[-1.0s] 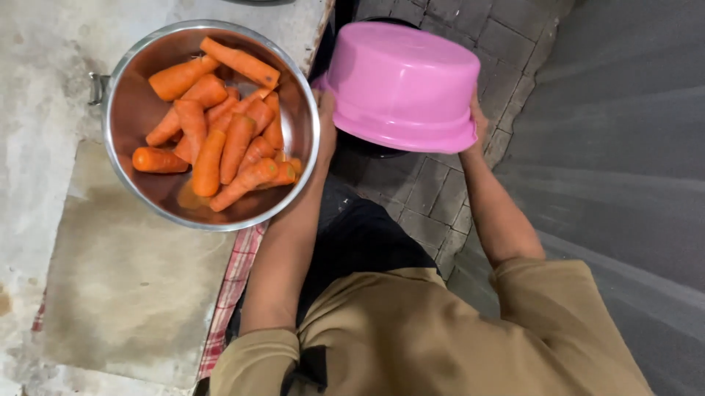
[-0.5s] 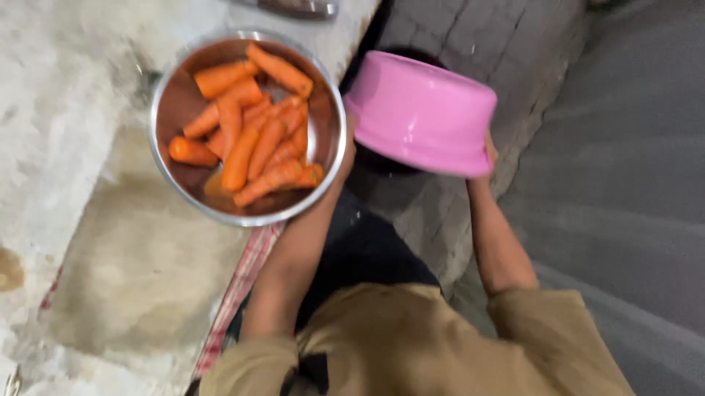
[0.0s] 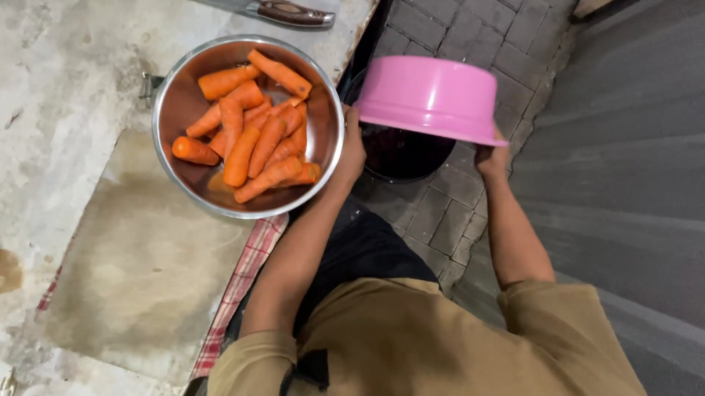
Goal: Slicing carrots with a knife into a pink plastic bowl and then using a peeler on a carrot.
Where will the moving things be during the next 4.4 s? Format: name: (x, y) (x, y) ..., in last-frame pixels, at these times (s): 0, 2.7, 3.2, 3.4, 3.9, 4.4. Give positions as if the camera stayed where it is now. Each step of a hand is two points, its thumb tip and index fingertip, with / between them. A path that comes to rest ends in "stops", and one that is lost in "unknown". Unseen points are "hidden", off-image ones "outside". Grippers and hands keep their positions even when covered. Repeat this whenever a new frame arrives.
pink plastic bowl: (427, 101) (118, 231) (37, 302) (43, 312) (62, 324) (53, 323)
steel bowl of carrots: (248, 126) (248, 126) (248, 126) (247, 131) (235, 110) (221, 113)
right hand: (476, 135)/(475, 127) (59, 205)/(64, 198) (188, 49)/outside (279, 71)/(289, 47) (236, 24)/(241, 32) (181, 116)/(181, 94)

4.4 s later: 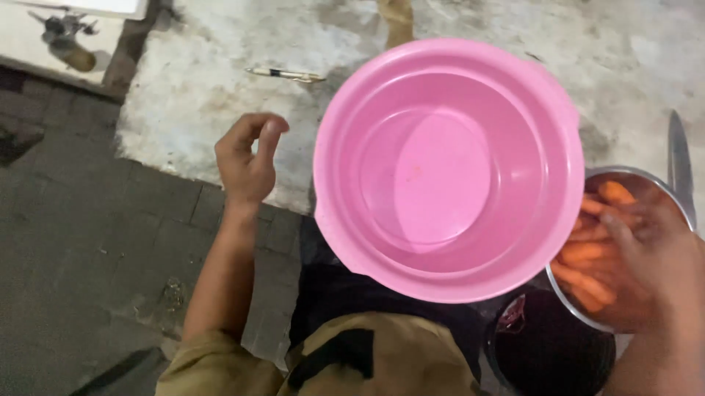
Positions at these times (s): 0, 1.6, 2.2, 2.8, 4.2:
steel bowl of carrots: (619, 249) (624, 277) (621, 258) stops
blue-handled peeler: (594, 174) (594, 174) (589, 172) outside (575, 50)
single carrot: hidden (694, 361) (624, 379) outside (436, 81)
left hand: (277, 127)/(283, 124) (519, 128)/(520, 95) (616, 171)/(610, 173) (692, 143)/(676, 137) (450, 81)/(463, 58)
right hand: (608, 217)/(624, 212) (685, 329)/(694, 330) (641, 368)/(642, 357) outside (509, 114)/(541, 54)

